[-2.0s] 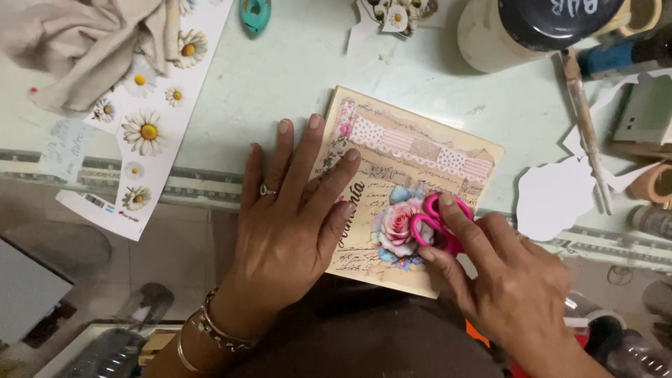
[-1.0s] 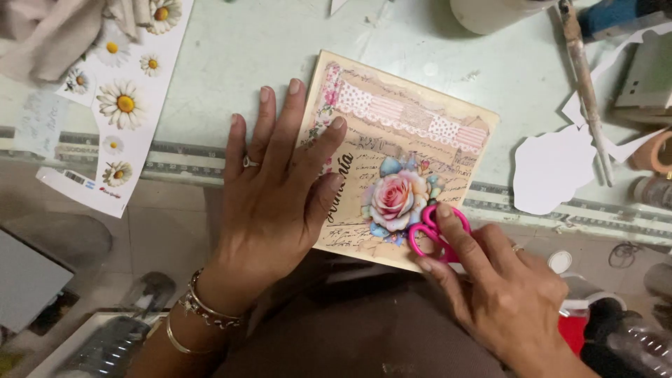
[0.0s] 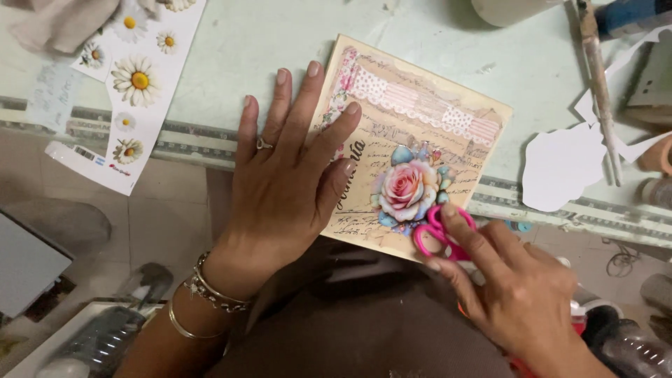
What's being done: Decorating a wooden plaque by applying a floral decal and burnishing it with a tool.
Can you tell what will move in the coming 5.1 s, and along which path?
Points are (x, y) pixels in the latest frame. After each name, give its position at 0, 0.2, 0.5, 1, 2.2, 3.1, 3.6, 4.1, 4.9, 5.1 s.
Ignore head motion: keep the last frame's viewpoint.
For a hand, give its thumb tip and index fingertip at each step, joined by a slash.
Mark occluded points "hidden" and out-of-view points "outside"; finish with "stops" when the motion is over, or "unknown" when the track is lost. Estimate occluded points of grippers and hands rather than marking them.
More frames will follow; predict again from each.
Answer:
decorated wooden plaque with rose decal: (406, 148) (406, 148) (409, 150) (405, 123) (398, 118) (398, 118) (396, 117) (398, 120) stops
pink-handled scissors: (452, 242) (449, 239) (470, 267) (473, 234) (433, 230) (419, 224) (401, 207) (414, 208) (434, 182) (431, 154)
left hand: (348, 157)/(357, 105) (347, 158)/(356, 106) (349, 159)/(359, 107) (365, 171)/(369, 113) (380, 227)/(361, 117) (374, 233)/(361, 118) (369, 227)/(357, 120) (375, 231)/(361, 120) stops
right hand: (436, 257)/(449, 206) (432, 261)/(447, 207) (457, 288)/(468, 235) (452, 255)/(464, 204) (414, 247)/(425, 195) (403, 250)/(405, 192) (389, 237)/(388, 178) (397, 233)/(399, 172) (417, 203)/(426, 139) (416, 184)/(425, 120)

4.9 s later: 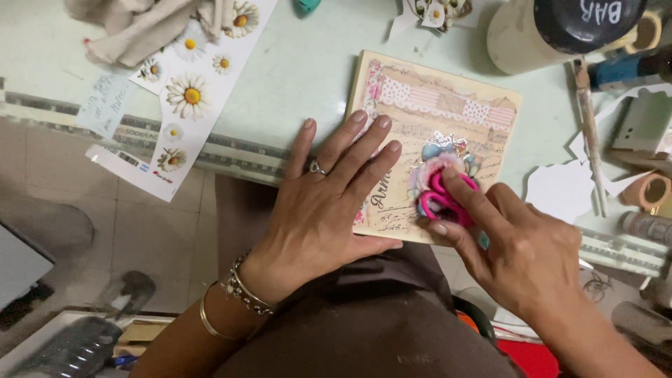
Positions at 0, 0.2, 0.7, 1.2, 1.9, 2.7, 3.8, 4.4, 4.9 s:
decorated wooden plaque with rose decal: (428, 148) (430, 147) (434, 150) (430, 147) (429, 150) (435, 157) (427, 153) (405, 205) (373, 246)
pink-handled scissors: (455, 204) (455, 179) (475, 177) (486, 196) (478, 246) (498, 216) (447, 197) (503, 210) (492, 284)
left hand: (397, 247)/(398, 144) (395, 246)/(399, 142) (397, 245)/(401, 146) (395, 246)/(398, 143) (396, 244)/(400, 148) (401, 247)/(403, 150) (399, 245)/(396, 148) (377, 276)/(350, 227) (365, 297)/(369, 287)
right hand: (438, 221)/(448, 164) (438, 205)/(448, 148) (450, 202)/(462, 144) (461, 227)/(471, 169) (439, 268)/(457, 217) (460, 225)/(477, 175) (427, 215)/(444, 165) (480, 197)/(501, 154) (469, 270)/(486, 247)

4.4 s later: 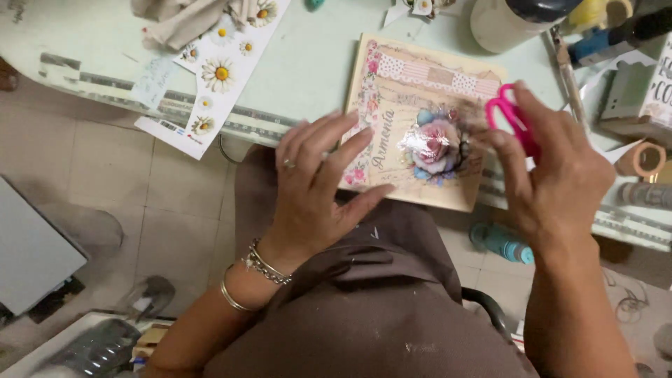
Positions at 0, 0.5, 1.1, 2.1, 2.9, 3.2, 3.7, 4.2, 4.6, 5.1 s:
decorated wooden plaque with rose decal: (422, 122) (388, 192) (416, 299) (442, 363) (431, 363) (430, 362) (432, 362) (427, 364) stops
pink-handled scissors: (518, 126) (505, 203) (570, 209) stops
left hand: (392, 199)/(369, 142) (379, 245)/(383, 238) (362, 346)/(370, 310) (377, 372)/(391, 321) (387, 368)/(402, 334) (390, 370)/(403, 337) (394, 372)/(408, 327) (396, 376)/(407, 332) outside/(402, 345) (397, 377)/(396, 352)
right hand: (496, 128)/(518, 87) (483, 218)/(501, 190) (503, 332)/(540, 294) (433, 368)/outside outside outside (436, 376)/(436, 377) outside outside (435, 373)/outside

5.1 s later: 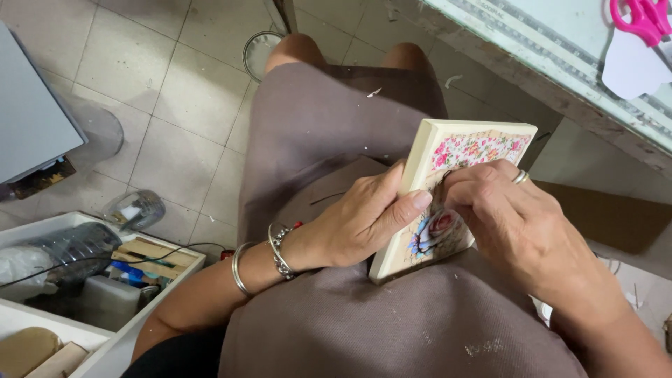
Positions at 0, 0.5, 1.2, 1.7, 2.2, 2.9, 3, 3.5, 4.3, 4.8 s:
decorated wooden plaque with rose decal: (453, 195) (453, 194) (457, 198) (465, 200) stops
left hand: (422, 199)/(417, 198) (420, 199)/(435, 177) (421, 203)/(427, 193) (427, 201)/(423, 201) (423, 205)/(436, 188) (424, 204)/(415, 208) (424, 204)/(416, 208) (423, 202)/(418, 206) (423, 202)/(421, 203) (423, 201)/(414, 204)
right hand: (467, 197)/(455, 210) (449, 203)/(472, 207) (458, 206)/(454, 214) (457, 213)/(464, 212) (462, 210)/(454, 201) (458, 204)/(452, 210) (458, 204)/(452, 210) (455, 204)/(454, 213) (453, 210)/(452, 212) (454, 218)/(456, 220)

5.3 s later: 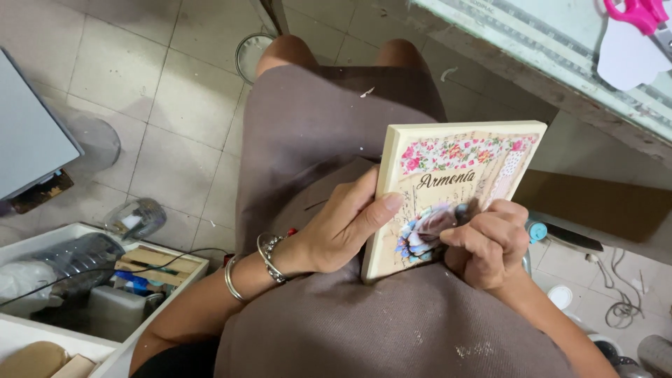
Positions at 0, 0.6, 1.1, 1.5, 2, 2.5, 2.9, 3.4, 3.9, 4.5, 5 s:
decorated wooden plaque with rose decal: (449, 196) (448, 194) (451, 195) (448, 193) (443, 192) (441, 191) (433, 173) (437, 185) (445, 163) (466, 132) (423, 143)
left hand: (399, 193)/(411, 188) (397, 190)/(409, 190) (397, 202)/(410, 178) (397, 201)/(408, 182) (396, 201)/(403, 182) (395, 198)/(403, 183) (379, 185)/(393, 152) (367, 177)/(389, 150) (374, 204)/(377, 153) (387, 215)/(404, 185) (361, 227)/(372, 193)
right hand: (449, 237)/(450, 230) (447, 237)/(451, 231) (427, 221)/(443, 217) (415, 225)/(457, 195) (413, 229)/(457, 197) (414, 225)/(452, 200) (418, 230)/(434, 215) (422, 193)/(435, 161) (437, 193)/(428, 186) (441, 207)/(460, 202) (418, 201)/(421, 210)

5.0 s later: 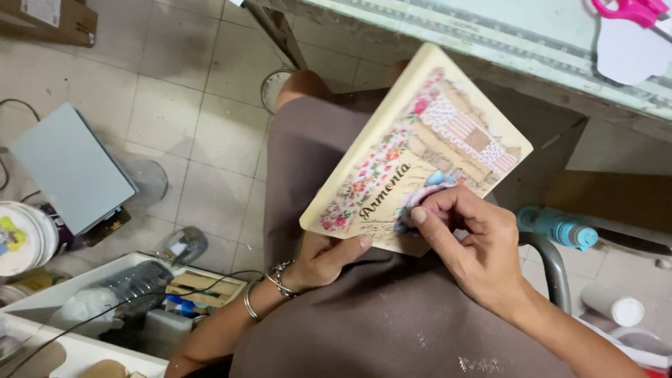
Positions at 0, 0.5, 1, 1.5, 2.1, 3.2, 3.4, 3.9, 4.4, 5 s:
decorated wooden plaque with rose decal: (422, 160) (402, 171) (376, 195) (373, 194) (374, 194) (373, 194) (374, 194) (376, 194) (380, 198) (378, 200)
left hand: (370, 242)/(378, 209) (324, 252)/(343, 196) (333, 223)/(332, 179) (325, 217)/(323, 188) (326, 217)/(323, 190) (326, 217)/(322, 187) (325, 218)/(323, 190) (326, 221)/(322, 192) (329, 226)/(325, 193) (331, 230)/(326, 197)
right hand: (418, 214)/(423, 223) (408, 223)/(412, 230) (394, 232)/(404, 245) (399, 232)/(406, 242) (401, 232)/(412, 244) (408, 232)/(422, 246) (406, 233)/(421, 247) (387, 252)/(381, 224) (404, 241)/(389, 220) (400, 236)/(386, 221)

